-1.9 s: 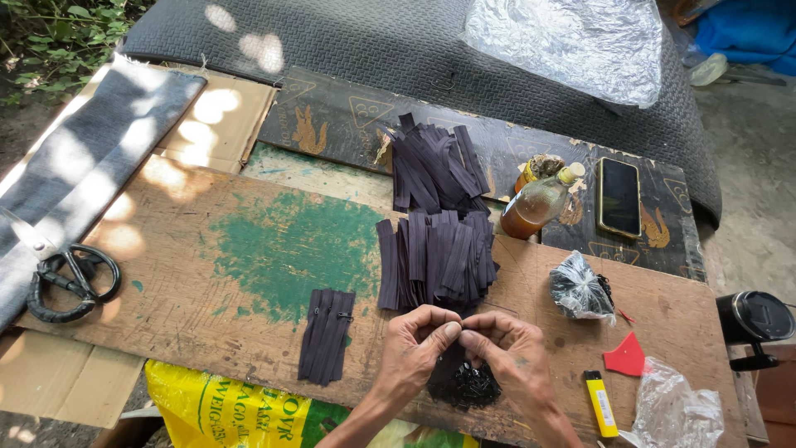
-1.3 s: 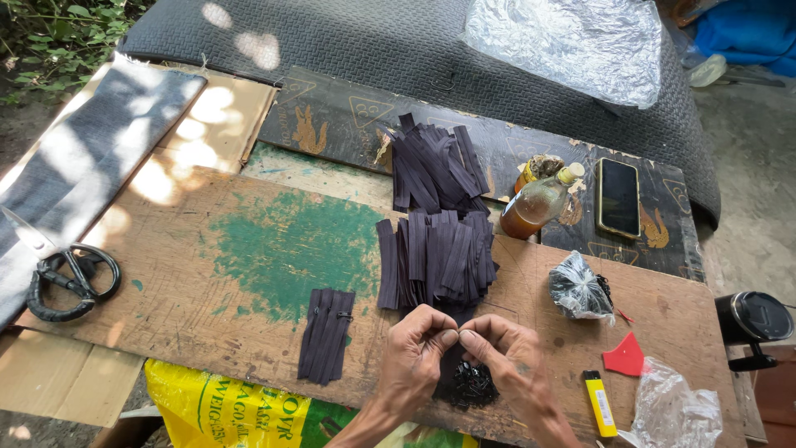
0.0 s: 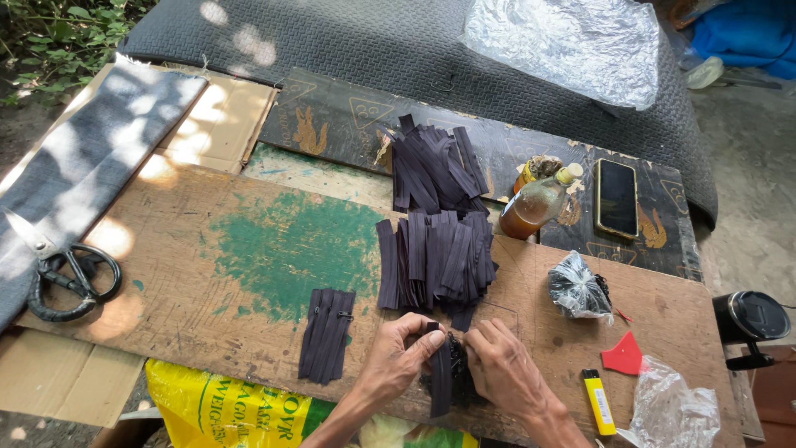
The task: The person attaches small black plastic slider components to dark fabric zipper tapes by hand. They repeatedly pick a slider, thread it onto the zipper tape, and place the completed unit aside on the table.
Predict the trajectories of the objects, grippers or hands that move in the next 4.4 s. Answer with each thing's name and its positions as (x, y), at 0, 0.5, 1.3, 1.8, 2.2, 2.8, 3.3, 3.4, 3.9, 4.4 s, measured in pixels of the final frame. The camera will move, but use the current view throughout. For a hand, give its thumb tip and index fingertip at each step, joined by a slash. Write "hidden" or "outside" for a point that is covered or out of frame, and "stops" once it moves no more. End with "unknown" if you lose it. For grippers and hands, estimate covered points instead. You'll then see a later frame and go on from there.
dark fabric zipper tape: (440, 371) (439, 377) (443, 388) (443, 388) (443, 386) (443, 388) (440, 389) (440, 389) (439, 379) (450, 369)
small black zipper slider: hidden (471, 334) (480, 329) (464, 348) (466, 349) (464, 348) (461, 351) (461, 349) (451, 340) (452, 344)
left hand: (441, 336)/(444, 334) (448, 339)/(453, 340) (456, 348)/(459, 351) (457, 348)/(460, 351) (458, 352)/(459, 356) (455, 353)/(455, 358) (456, 353)/(457, 358) (455, 353)/(457, 356) (445, 343)/(447, 348) (446, 345)/(446, 353)
right hand: (474, 351)/(471, 344) (477, 339)/(471, 332) (492, 335)/(485, 326) (473, 358)/(465, 342) (477, 353)/(473, 341) (472, 355)/(467, 342) (470, 356)/(464, 346) (470, 355)/(464, 345) (486, 330)/(480, 309) (465, 358)/(464, 317)

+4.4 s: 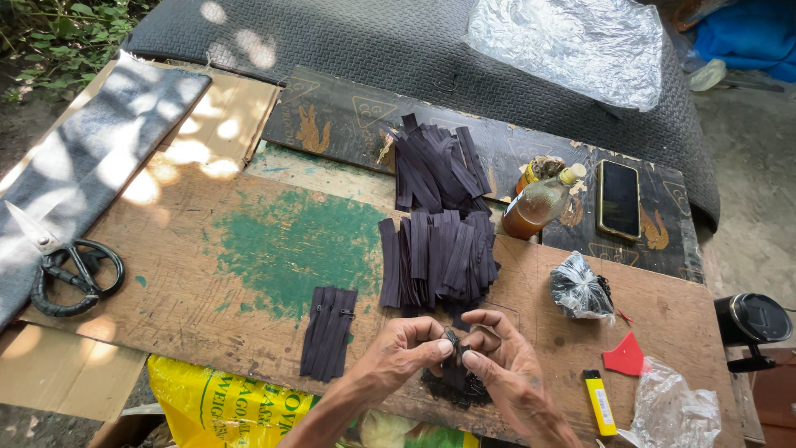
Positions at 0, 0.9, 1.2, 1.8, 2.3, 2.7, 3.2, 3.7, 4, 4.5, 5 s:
dark fabric zipper tape: (451, 368) (459, 372) (460, 372) (460, 376) (457, 382) (454, 391) (454, 391) (452, 393) (452, 393) (460, 388) (463, 384)
small black zipper slider: (454, 343) (463, 365) (464, 365) (465, 367) (464, 357) (463, 356) (460, 357) (460, 360) (460, 360) (464, 360) (470, 355)
left hand: (448, 345)/(447, 353) (457, 367)/(455, 372) (456, 368)/(454, 374) (459, 369)/(454, 376) (456, 361)/(460, 364) (454, 359)/(461, 361) (453, 360)/(459, 362) (454, 363)/(458, 365) (453, 362)/(457, 364) (461, 362)/(460, 365) (462, 354)/(463, 358)
right hand: (467, 358)/(466, 316) (478, 379)/(469, 330) (478, 381)/(468, 330) (476, 377)/(464, 342) (473, 369)/(467, 352) (472, 368)/(467, 351) (470, 367)/(464, 352) (471, 371)/(464, 354) (471, 369)/(465, 354) (471, 367)/(471, 357) (474, 362)/(481, 353)

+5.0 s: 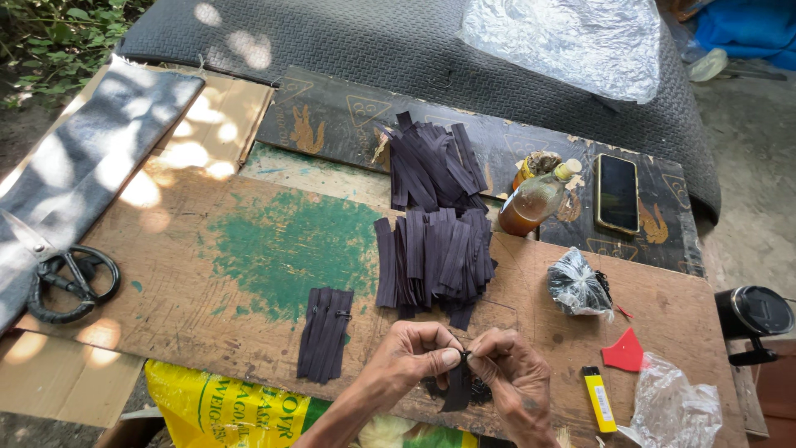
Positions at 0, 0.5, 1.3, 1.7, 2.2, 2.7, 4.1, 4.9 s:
dark fabric zipper tape: (459, 383) (459, 383) (453, 368) (448, 369) (437, 364) (399, 364) (417, 367) (420, 387)
small black zipper slider: (466, 355) (465, 353) hidden hidden hidden (411, 336) hidden hidden
left hand: (458, 354)/(459, 357) (462, 353)/(460, 357) (452, 334)/(455, 342) (452, 329)/(447, 342) (424, 311)/(449, 332) (408, 358)/(412, 316) (423, 383)/(412, 389) (425, 400)/(430, 397)
right hand: (471, 361)/(477, 352) (471, 360)/(471, 356) (459, 360)/(460, 345) (461, 351)/(464, 349) (454, 345)/(452, 347) (443, 323)/(438, 310) (421, 360)/(423, 340) (427, 342)/(433, 308)

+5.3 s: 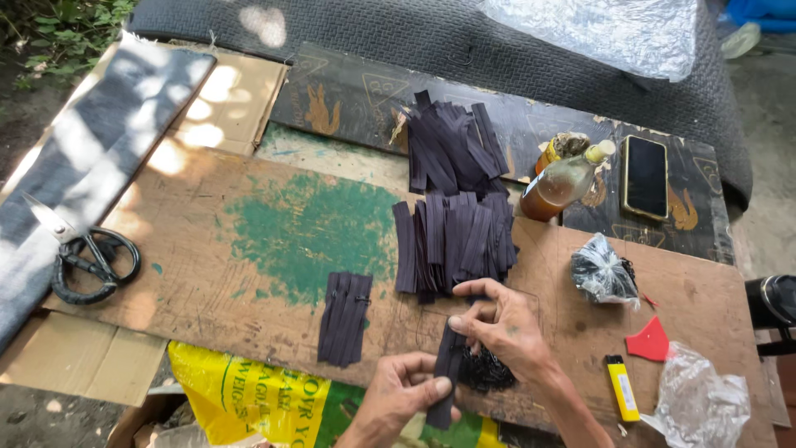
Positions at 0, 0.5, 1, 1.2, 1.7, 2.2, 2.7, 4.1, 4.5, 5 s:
dark fabric zipper tape: (445, 372) (368, 317) (358, 320) stops
dark fabric zipper tape: hidden hidden hidden hidden hidden (505, 284) (491, 358) (470, 354) (468, 356) (452, 346)
left hand: (445, 384)/(450, 373) (368, 320)/(373, 317) (332, 350)/(318, 326) (339, 328)/(337, 307) (424, 260)/(412, 231) (461, 305)/(470, 293) (485, 352)/(483, 339) (472, 328)/(471, 330) (474, 340)/(478, 337) (461, 326)/(459, 328)
right hand: (454, 321)/(458, 293) (446, 301)/(449, 273) (460, 315)/(460, 297) (480, 275)/(478, 263) (458, 242)/(466, 246) (509, 299)/(505, 292) (495, 360)/(471, 332) (488, 327)/(480, 323) (489, 321)/(480, 319) (502, 312)/(493, 303)

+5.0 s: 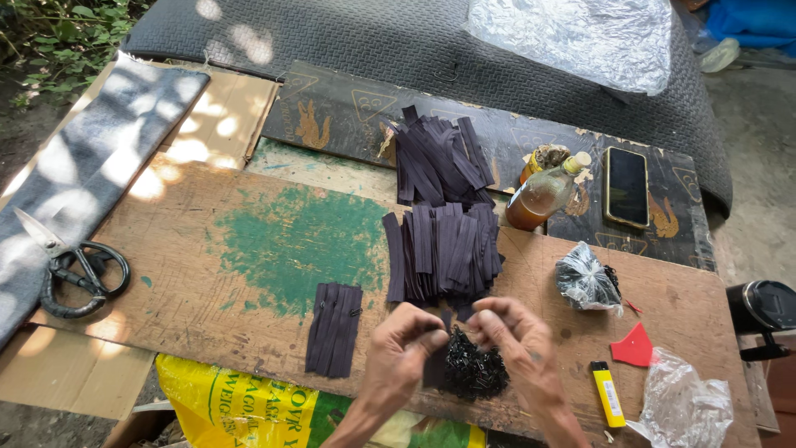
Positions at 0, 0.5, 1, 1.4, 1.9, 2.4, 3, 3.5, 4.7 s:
dark fabric zipper tape: (437, 356) (420, 363) (434, 372) (446, 382) (456, 385) (449, 390) (447, 393) (446, 387) (461, 367)
small black zipper slider: hidden hidden hidden hidden (502, 326) (477, 346) (469, 350) (465, 340) (462, 359)
left hand: (445, 336)/(443, 337) (429, 333)/(428, 335) (444, 341)/(448, 339) (453, 347)/(459, 346) (463, 353)/(468, 353) (464, 353)/(469, 356) (463, 354)/(464, 361) (462, 348)/(464, 351) (456, 362)/(455, 365)
right hand: (486, 321)/(478, 313) (502, 326)/(492, 324) (494, 341)/(489, 334) (495, 334)/(485, 325) (511, 330)/(498, 320) (489, 344)/(481, 336) (481, 354)/(474, 344) (476, 343)/(471, 329) (477, 375)/(469, 328)

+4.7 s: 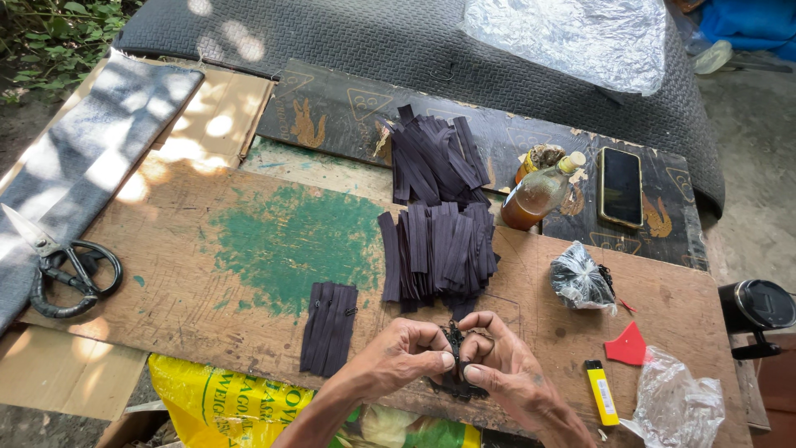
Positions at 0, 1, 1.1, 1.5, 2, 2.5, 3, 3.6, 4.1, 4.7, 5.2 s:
dark fabric zipper tape: (455, 365) (455, 371) (455, 373) (447, 387) (447, 391) (450, 387) (456, 386) (459, 385) (457, 385) (458, 369) (449, 373)
left hand: (450, 359)/(450, 363) (451, 364)/(448, 369) (454, 362)/(452, 365) (451, 355)/(454, 360) (448, 356)/(453, 358) (449, 355)/(453, 357) (456, 356)/(456, 358) (455, 356)/(459, 359) (456, 353)/(457, 359) (456, 346)/(456, 349) (450, 336)/(452, 346)
right hand: (471, 373)/(464, 326) (463, 374)/(460, 365) (465, 372)/(461, 356) (466, 367)/(462, 345) (467, 366)/(461, 346) (468, 365)/(463, 350) (468, 364)/(467, 353) (469, 363)/(473, 360) (469, 359)/(470, 357) (461, 374)/(477, 353) (461, 363)/(461, 348)

